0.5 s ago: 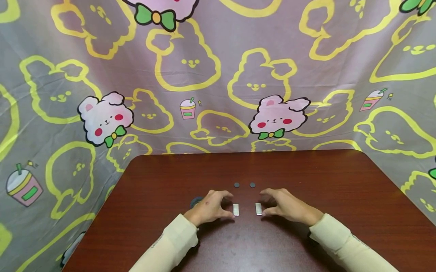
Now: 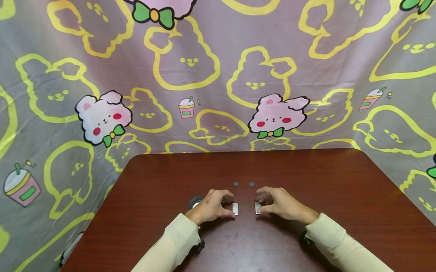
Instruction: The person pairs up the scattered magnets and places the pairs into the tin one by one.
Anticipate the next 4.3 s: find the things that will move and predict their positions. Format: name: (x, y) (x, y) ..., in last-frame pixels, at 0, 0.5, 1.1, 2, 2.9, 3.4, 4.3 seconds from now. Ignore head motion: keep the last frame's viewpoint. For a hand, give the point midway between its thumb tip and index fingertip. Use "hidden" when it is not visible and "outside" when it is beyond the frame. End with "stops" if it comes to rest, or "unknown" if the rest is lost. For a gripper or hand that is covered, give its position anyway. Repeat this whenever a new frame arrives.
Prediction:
silver rectangular magnet: (235, 209) (235, 209) (236, 207) (241, 207) (245, 207) stops
left hand: (236, 208) (237, 209) (239, 208) (244, 208) (235, 202) (214, 199) (197, 206)
right hand: (256, 203) (259, 205) (255, 208) (250, 208) stops

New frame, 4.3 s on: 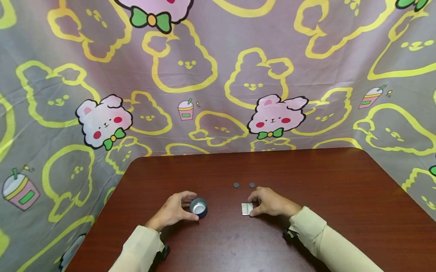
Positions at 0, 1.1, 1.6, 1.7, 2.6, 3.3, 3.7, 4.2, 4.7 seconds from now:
silver rectangular magnet: (245, 209) (244, 208) (237, 204) (235, 203) (218, 197) (209, 198) (207, 199) (203, 202) (200, 203)
silver rectangular magnet: (250, 209) (249, 208) (243, 204) (241, 203) (225, 196) (214, 197) (212, 199) (208, 201) (205, 202)
right hand: (249, 211) (249, 208) (241, 205) (239, 204) (223, 196) (213, 197) (210, 199) (207, 200) (204, 201)

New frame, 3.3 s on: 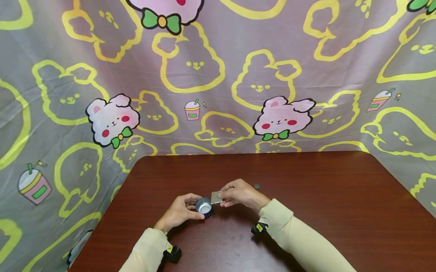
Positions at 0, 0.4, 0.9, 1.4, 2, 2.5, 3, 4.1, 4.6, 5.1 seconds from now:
silver rectangular magnet: (214, 198) (212, 199) (208, 201) (205, 203) (204, 204) (205, 205) (205, 207) (206, 209) (202, 207) (203, 209)
silver rectangular magnet: (219, 197) (217, 199) (213, 201) (210, 202) (208, 203) (209, 203) (208, 204) (206, 205) (198, 205) (200, 207)
left hand: (203, 208) (203, 208) (203, 209) (203, 208) (203, 208) (203, 209) (203, 208) (203, 208) (203, 206) (212, 192)
right hand: (218, 197) (215, 199) (212, 200) (209, 201) (208, 202) (209, 202) (209, 206) (207, 208) (208, 204) (220, 198)

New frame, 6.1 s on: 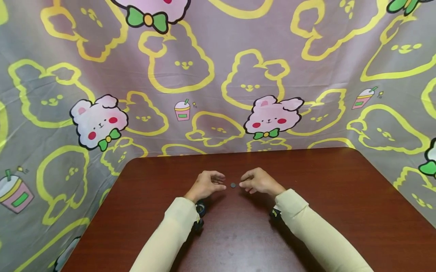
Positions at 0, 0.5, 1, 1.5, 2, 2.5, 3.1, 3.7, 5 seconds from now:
left hand: (225, 183) (233, 183) (233, 184) (233, 184) (234, 185) (236, 186) (236, 186) (224, 185) (197, 205)

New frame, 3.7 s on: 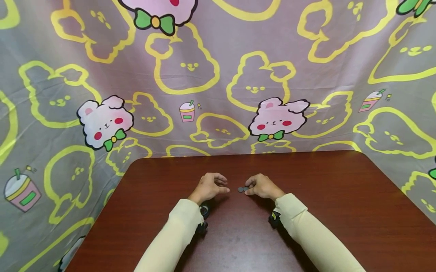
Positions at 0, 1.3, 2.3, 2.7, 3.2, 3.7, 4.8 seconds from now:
dark round magnet: (241, 190) (241, 189) (243, 189) (243, 189) (239, 190) (228, 193) (208, 200)
dark round magnet: (246, 188) (246, 188) (246, 187) (246, 187) (242, 187) (230, 189) (209, 197)
left hand: (228, 186) (200, 207) (200, 210) stops
right hand: (245, 191) (246, 191) (246, 187) (245, 189) (242, 189) (232, 189) (211, 198)

